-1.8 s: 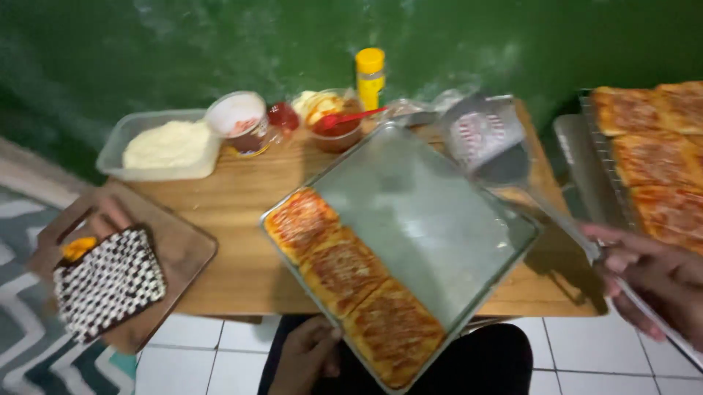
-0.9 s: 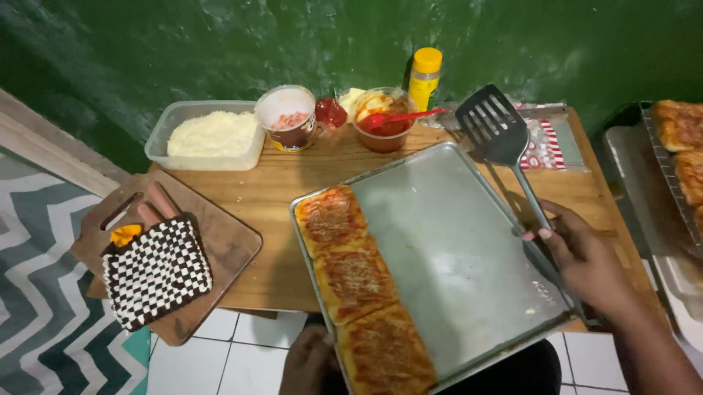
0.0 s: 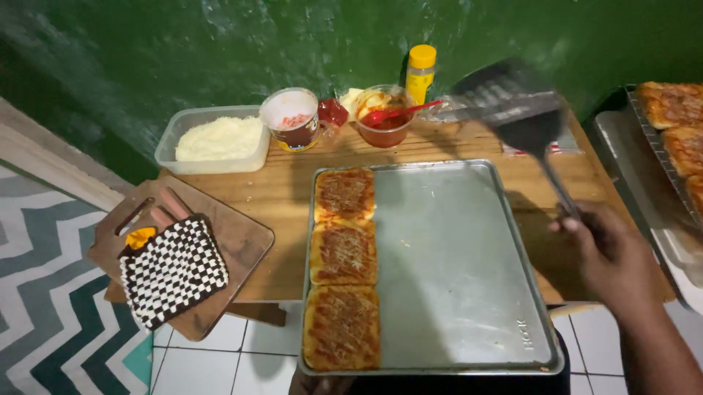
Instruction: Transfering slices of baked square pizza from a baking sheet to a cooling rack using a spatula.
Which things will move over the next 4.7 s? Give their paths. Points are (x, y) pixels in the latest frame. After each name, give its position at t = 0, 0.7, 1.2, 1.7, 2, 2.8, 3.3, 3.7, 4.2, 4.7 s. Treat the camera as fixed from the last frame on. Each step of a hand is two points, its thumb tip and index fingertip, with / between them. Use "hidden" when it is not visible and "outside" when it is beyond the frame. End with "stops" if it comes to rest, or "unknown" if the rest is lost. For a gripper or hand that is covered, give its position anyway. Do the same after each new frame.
metal baking sheet: (420, 263) (423, 264) (420, 271) (423, 273) (428, 274) (449, 245) (451, 239) stops
slotted metal spatula: (548, 170) (444, 153) (450, 155) (486, 177) (511, 183) (566, 182) (574, 193) (505, 224) (496, 223) (482, 217)
square pizza slice: (345, 195) (367, 177) (377, 178) (401, 187) (413, 193) (464, 177) (467, 159) stops
square pizza slice: (344, 253) (350, 224) (354, 225) (365, 220) (371, 219) (411, 189) (418, 178) stops
square pizza slice: (343, 327) (327, 286) (323, 283) (319, 263) (318, 253) (354, 205) (363, 195) stops
left hand: (305, 339)/(321, 315) (324, 335)/(328, 326) (329, 334)/(321, 327) (310, 318)/(310, 302) (303, 303)/(303, 286) (337, 248)/(319, 227) (349, 254)/(325, 226) (348, 256)/(333, 231) (351, 262)/(337, 232) (353, 266)/(338, 231)
right hand: (567, 223)/(566, 208) (476, 170)/(475, 163) (480, 177)/(487, 179) (518, 209)/(522, 209) (538, 225)/(539, 228) (582, 233)/(574, 242) (589, 260)/(587, 242) (525, 295)/(526, 249) (510, 295)/(512, 245) (488, 299)/(497, 235)

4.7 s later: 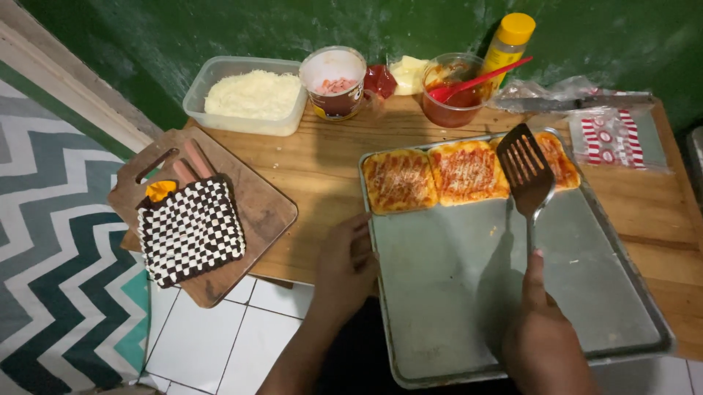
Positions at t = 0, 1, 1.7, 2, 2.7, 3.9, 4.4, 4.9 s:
metal baking sheet: (498, 250) (492, 250) (500, 257) (497, 257) (498, 261) (499, 267) stops
slotted metal spatula: (532, 228) (517, 206) (528, 218) (528, 223) (533, 221) hidden (631, 290) (610, 256)
square pizza slice: (540, 162) (540, 162) (540, 162) (540, 162) (540, 162) (540, 162) (540, 162) (571, 163)
left hand: (377, 257)/(366, 217) (378, 244)/(363, 227) (380, 241)/(368, 228) (378, 239)/(369, 218) (380, 244)/(368, 233) (382, 250)/(375, 227) (387, 249)/(379, 236) (389, 248)/(383, 228)
right hand: (519, 319)/(545, 253) (511, 298)/(534, 230) (510, 314)/(546, 245) (514, 311)/(547, 245) (515, 316)/(552, 243) unknown

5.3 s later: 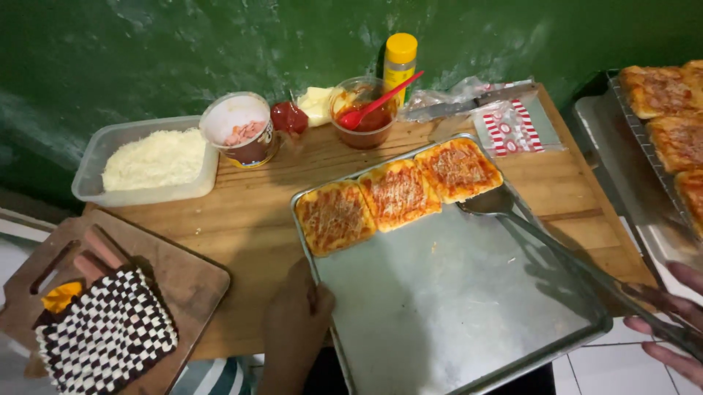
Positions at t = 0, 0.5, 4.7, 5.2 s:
slotted metal spatula: (533, 230) (518, 226) hidden hidden
left hand: (325, 288)/(315, 265) (323, 287)/(311, 268) (306, 286)/(293, 264) (309, 287)/(305, 267)
right hand: (679, 286)/(652, 270) (627, 307)/(606, 291) unknown

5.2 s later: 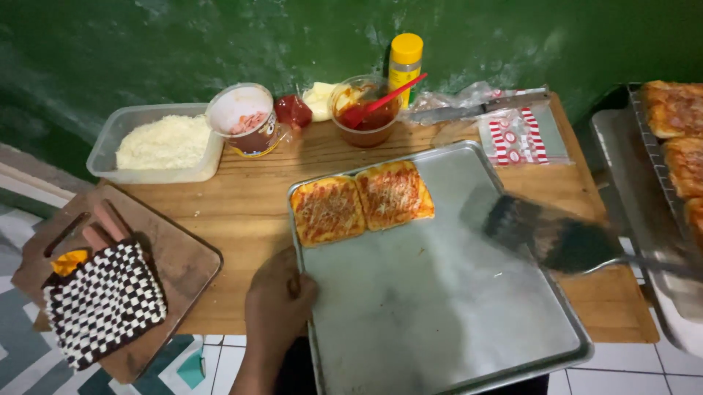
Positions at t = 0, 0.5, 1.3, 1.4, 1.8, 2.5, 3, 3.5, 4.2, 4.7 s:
slotted metal spatula: hidden (526, 248) (455, 256) (453, 254) (450, 250) (446, 251) (452, 251) (457, 245) (492, 233) outside
square pizza slice: (393, 194) (393, 194) (398, 194) (398, 192) (397, 192) (397, 192) (399, 192) (401, 188) (426, 176) (640, 147)
left hand: (308, 279)/(306, 260) (310, 276)/(305, 251) (315, 280)/(308, 250) (317, 281)/(306, 248) (314, 278)/(303, 248) (314, 276)/(303, 244) (316, 276)/(303, 245) (316, 275)/(302, 244) (313, 277)/(306, 250) (312, 272)/(307, 253)

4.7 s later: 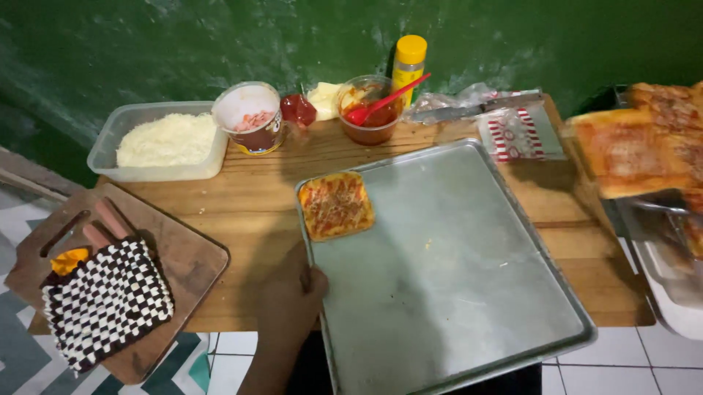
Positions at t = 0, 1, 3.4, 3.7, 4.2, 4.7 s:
slotted metal spatula: (690, 215) hidden (502, 268) (481, 268) (436, 272) (407, 266)
right hand: (656, 302)/(632, 304) outside/(696, 374) (673, 300)/(630, 310) (656, 291)/(621, 303) (559, 326)/(524, 316) (495, 319)/(469, 309)

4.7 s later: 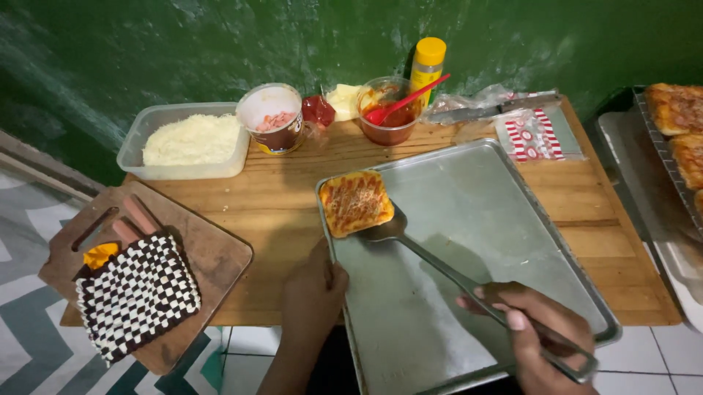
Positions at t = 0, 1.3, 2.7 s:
slotted metal spatula: (424, 256) (424, 249) (430, 242)
right hand: (514, 308)/(487, 298) (509, 306)/(479, 302) (540, 290)/(505, 291)

